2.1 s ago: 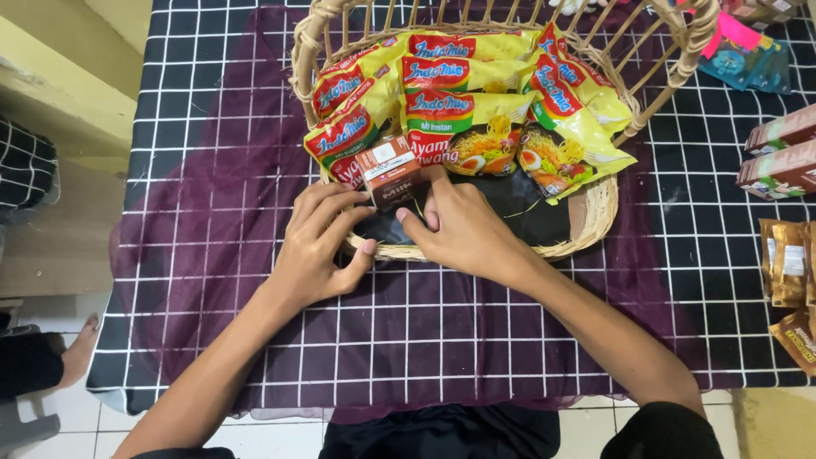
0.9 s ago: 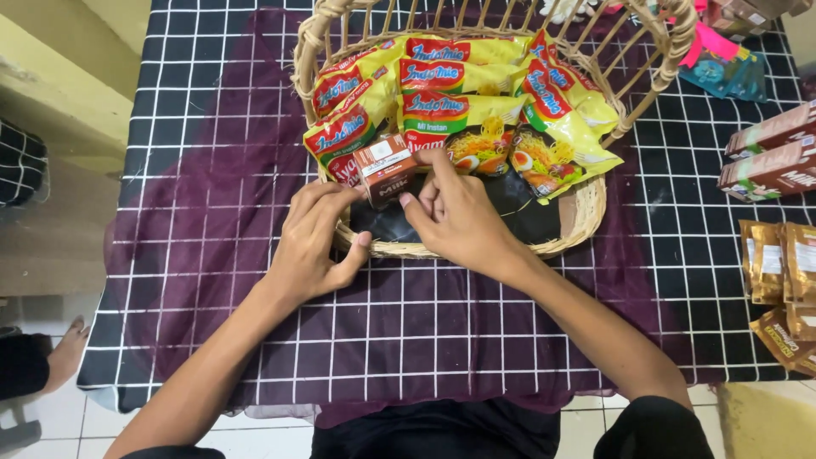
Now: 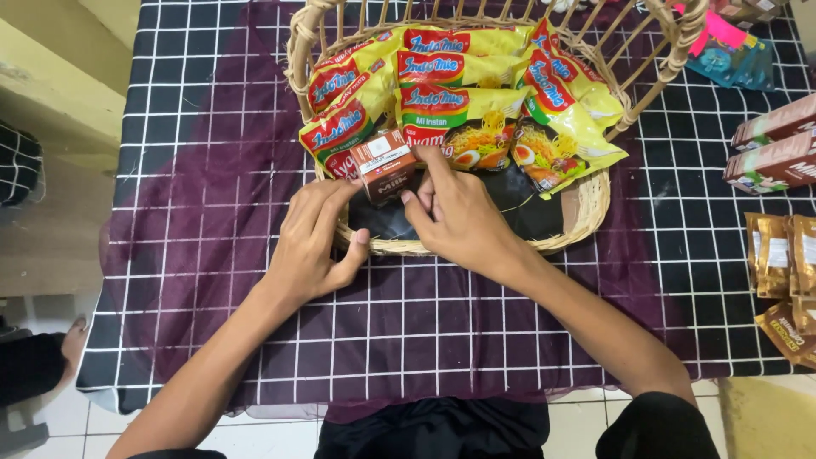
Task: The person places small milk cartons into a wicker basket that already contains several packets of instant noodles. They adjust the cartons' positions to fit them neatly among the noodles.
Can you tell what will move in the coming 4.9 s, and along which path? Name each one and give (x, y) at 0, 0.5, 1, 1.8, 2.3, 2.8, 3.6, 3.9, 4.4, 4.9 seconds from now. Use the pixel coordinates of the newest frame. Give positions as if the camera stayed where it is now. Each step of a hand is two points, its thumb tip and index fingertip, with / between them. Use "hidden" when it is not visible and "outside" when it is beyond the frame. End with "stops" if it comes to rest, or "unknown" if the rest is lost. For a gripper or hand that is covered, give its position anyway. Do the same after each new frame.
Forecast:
right hand: (410, 199)/(408, 151) (407, 202)/(412, 181) (405, 207)/(415, 167) (410, 198)/(406, 156) (414, 199)/(411, 169) (415, 202)/(410, 171) (412, 199)/(414, 179) (413, 195)/(420, 191) (418, 192)/(424, 206) (422, 188)/(418, 188)

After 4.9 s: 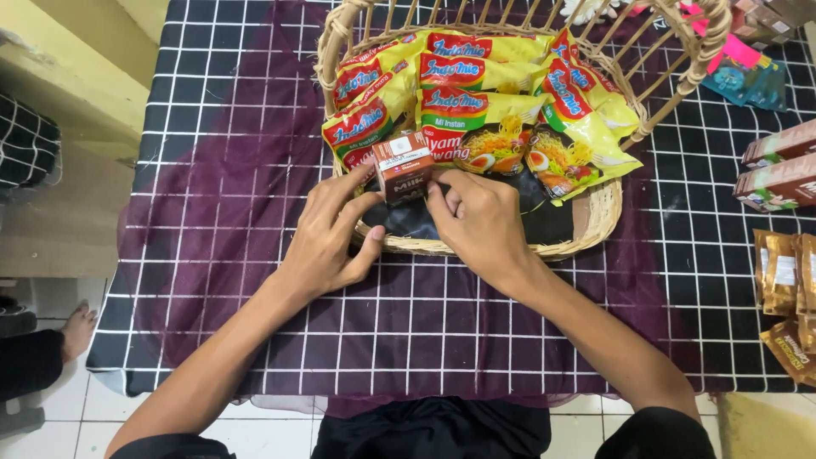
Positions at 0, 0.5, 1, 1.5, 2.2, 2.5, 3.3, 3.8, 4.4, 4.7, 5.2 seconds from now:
left hand: (381, 226)/(382, 194) (399, 242)/(405, 202) (399, 244)/(406, 197) (399, 244)/(407, 200) (402, 244)/(407, 199) (404, 248)/(407, 202) stops
right hand: (436, 187)/(432, 187) (434, 188)/(437, 178) (433, 184)/(434, 180) (433, 189)/(434, 183) (436, 187)/(436, 191) (431, 189)/(441, 186) (420, 192)/(441, 204) (414, 210)/(430, 168) (417, 214)/(439, 178) stops

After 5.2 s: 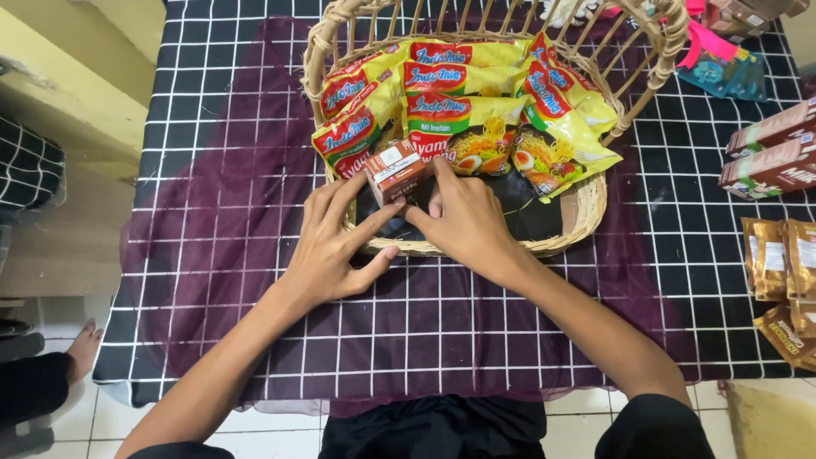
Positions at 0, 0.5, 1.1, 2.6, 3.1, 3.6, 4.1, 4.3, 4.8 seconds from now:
brown chocolate milk carton: (771, 170) (771, 170) (771, 170) (771, 170) (784, 170) (782, 166) (780, 166) (791, 170) outside
right hand: (410, 212)/(426, 181) (414, 210)/(424, 187) (410, 201)/(424, 193) (639, 201)/(627, 157) (804, 175)/outside (781, 164)/outside (777, 168)/outside (796, 164)/outside outside

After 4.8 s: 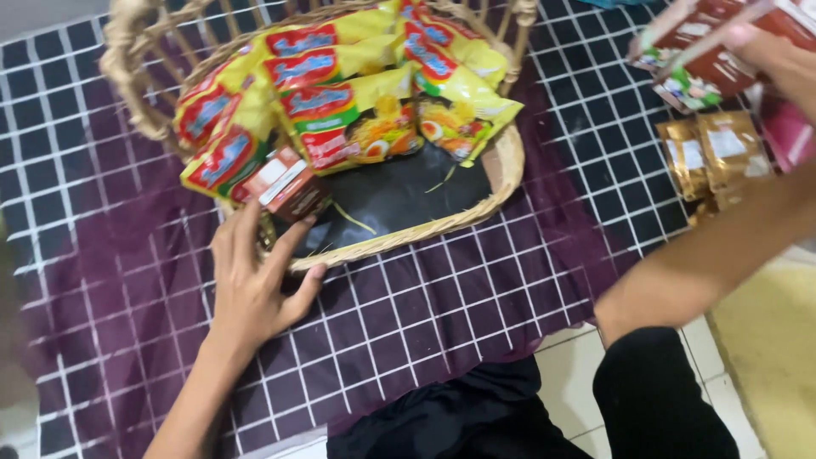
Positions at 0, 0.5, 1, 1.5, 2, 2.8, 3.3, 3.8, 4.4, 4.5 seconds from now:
brown chocolate milk carton: (727, 61) (609, 129) (516, 129) (439, 156) (431, 170) (426, 162) stops
left hand: (321, 263)/(306, 222) (321, 265)/(304, 221) (320, 264)/(303, 220) (318, 263)/(292, 231) (293, 247)/(251, 199) (289, 224)/(257, 189) stops
right hand: (715, 38)/(734, 38) (610, 115)/(624, 48) (517, 123)/(527, 77) (433, 156)/(448, 108) (426, 183)/(464, 148) (444, 180)/(457, 152) (436, 180)/(441, 147) (440, 182)/(429, 133) (438, 191)/(435, 132) (438, 191)/(451, 154)

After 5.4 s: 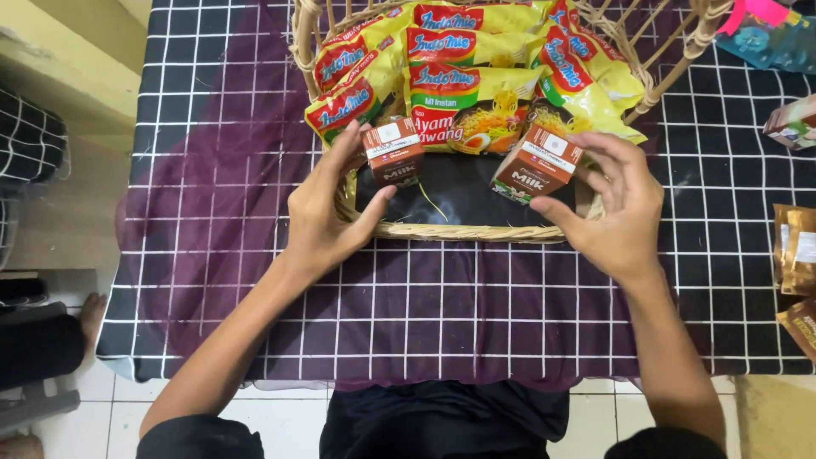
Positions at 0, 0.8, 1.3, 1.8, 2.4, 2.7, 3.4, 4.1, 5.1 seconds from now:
brown chocolate milk carton: (394, 152) (391, 153) (393, 153) (392, 151) (384, 146) stops
left hand: (390, 187)/(351, 128) (390, 196)/(391, 151) (387, 195)/(393, 152) (381, 184)/(392, 151) (371, 175)/(381, 143) (370, 167)/(381, 136) (376, 171)/(367, 131) (375, 168)/(365, 126) (465, 106)/(506, 69)
right hand: (537, 204)/(584, 142) (521, 189)/(553, 163) (522, 191)/(550, 166) (523, 191)/(548, 162) (525, 186)/(551, 154) (525, 186)/(555, 152) (527, 185)/(563, 148) (532, 180)/(567, 142) (533, 184)/(573, 158)

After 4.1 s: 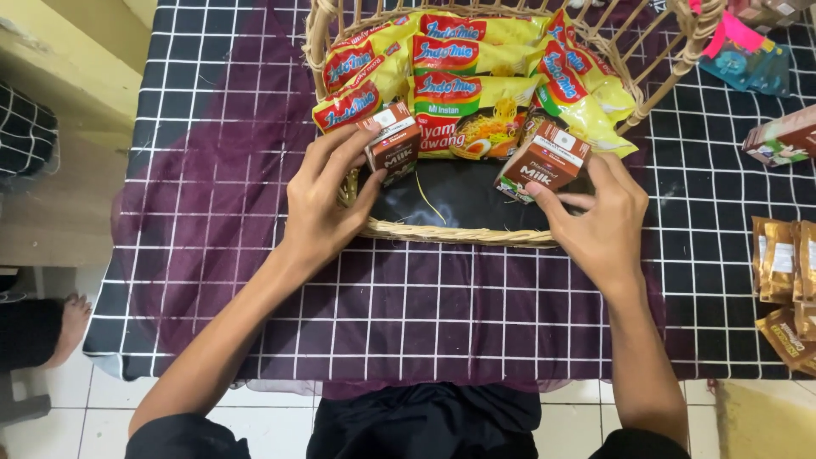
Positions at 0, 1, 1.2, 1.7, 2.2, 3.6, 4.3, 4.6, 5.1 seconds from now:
brown chocolate milk carton: (542, 162) (545, 167) (545, 167) (548, 163) (579, 154) (597, 185) (591, 193) (586, 196) (585, 201)
left hand: (381, 169)/(375, 128) (467, 114)/(508, 80) (466, 114)/(506, 85) (412, 139)/(508, 71) (477, 196)/(469, 163) (539, 227)/(546, 212) (528, 229)/(532, 222) (514, 214)/(517, 224) (513, 225)/(511, 223)
right hand: (531, 186)/(566, 150) (532, 190)/(570, 166) (530, 192)/(569, 165) (534, 184)/(570, 159) (577, 169)/(589, 150) (627, 186)/(600, 151) (618, 195)/(593, 169) (610, 201)/(587, 176) (609, 205)/(579, 185)

